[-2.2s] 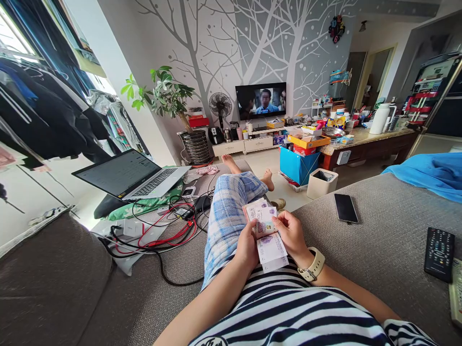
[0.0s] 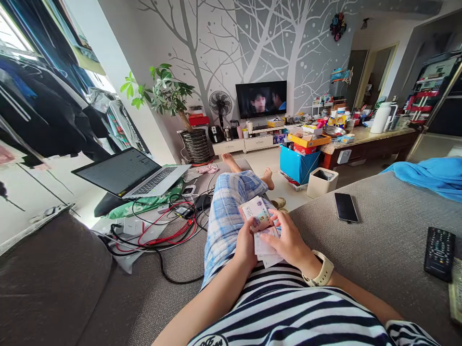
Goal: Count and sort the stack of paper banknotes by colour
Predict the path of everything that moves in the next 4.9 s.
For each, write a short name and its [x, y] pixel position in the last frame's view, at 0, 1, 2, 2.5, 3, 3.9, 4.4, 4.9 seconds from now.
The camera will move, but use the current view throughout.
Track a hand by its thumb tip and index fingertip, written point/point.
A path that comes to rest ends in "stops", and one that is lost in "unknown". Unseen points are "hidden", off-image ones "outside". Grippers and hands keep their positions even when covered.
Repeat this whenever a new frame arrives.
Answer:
left hand: [256, 218]/[264, 215] [257, 219]/[265, 215] [261, 219]/[268, 217] [260, 219]/[267, 215] [260, 220]/[267, 214] [265, 224]/[266, 216] [260, 218]/[266, 214] [261, 219]/[267, 214]
right hand: [264, 233]/[269, 212] [268, 222]/[269, 210] [275, 216]/[276, 220] [277, 218]/[276, 222] [277, 218]/[275, 222] [276, 216]/[279, 226] [276, 218]/[277, 226] [276, 219]/[275, 224]

